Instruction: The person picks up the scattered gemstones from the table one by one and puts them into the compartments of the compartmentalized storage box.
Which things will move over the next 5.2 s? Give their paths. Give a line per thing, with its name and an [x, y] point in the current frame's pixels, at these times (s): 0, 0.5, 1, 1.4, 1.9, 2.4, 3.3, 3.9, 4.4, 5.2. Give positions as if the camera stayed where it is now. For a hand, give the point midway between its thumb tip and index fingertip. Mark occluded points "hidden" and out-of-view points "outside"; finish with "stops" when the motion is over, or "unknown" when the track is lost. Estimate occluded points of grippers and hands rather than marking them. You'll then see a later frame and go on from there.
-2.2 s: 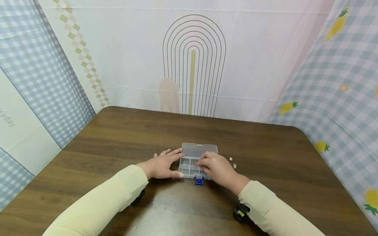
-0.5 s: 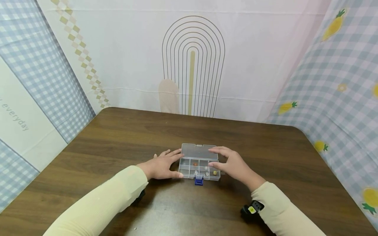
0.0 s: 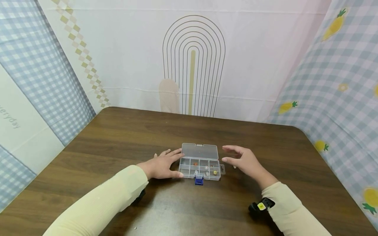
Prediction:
oval white gemstone: [234, 167] [234, 167] [234, 167] [234, 167] [234, 165] [234, 165] [233, 166] [229, 158] [222, 155] [209, 155]
right hand: [223, 153] [232, 157] [234, 162] [232, 164] [233, 165] [233, 166] [232, 167] [230, 159] [224, 157] [210, 157]

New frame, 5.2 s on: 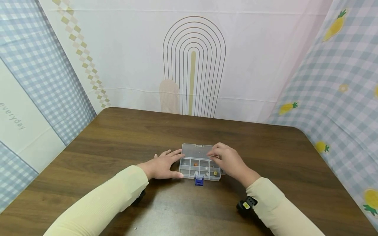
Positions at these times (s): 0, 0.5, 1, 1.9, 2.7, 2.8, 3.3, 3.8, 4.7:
oval white gemstone: [209, 155] [200, 155] [194, 156] [185, 159] [185, 163] stops
right hand: [210, 158] [202, 157] [195, 158] [188, 161] [188, 154] [190, 154] [199, 155] [212, 151] [225, 148]

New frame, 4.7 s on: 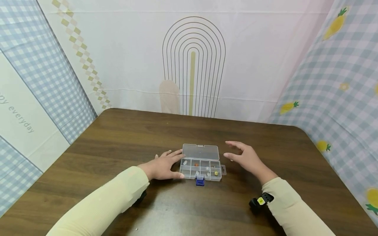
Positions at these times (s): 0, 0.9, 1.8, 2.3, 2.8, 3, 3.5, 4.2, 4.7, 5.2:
small round white gemstone: [232, 160] [232, 160] [232, 160] [232, 160] [231, 159] [231, 159] [230, 158] [227, 153] [222, 153] [215, 154]
right hand: [226, 148] [230, 153] [231, 157] [230, 160] [231, 160] [231, 160] [231, 160] [229, 154] [224, 155] [216, 156]

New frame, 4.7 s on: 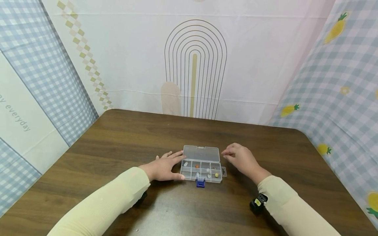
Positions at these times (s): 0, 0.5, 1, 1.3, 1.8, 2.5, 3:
small round white gemstone: [223, 155] [216, 155] [207, 157] [204, 158] [197, 162] [191, 166] [189, 169]
right hand: [225, 156] [217, 157] [209, 159] [205, 161] [199, 165] [192, 168] [189, 171]

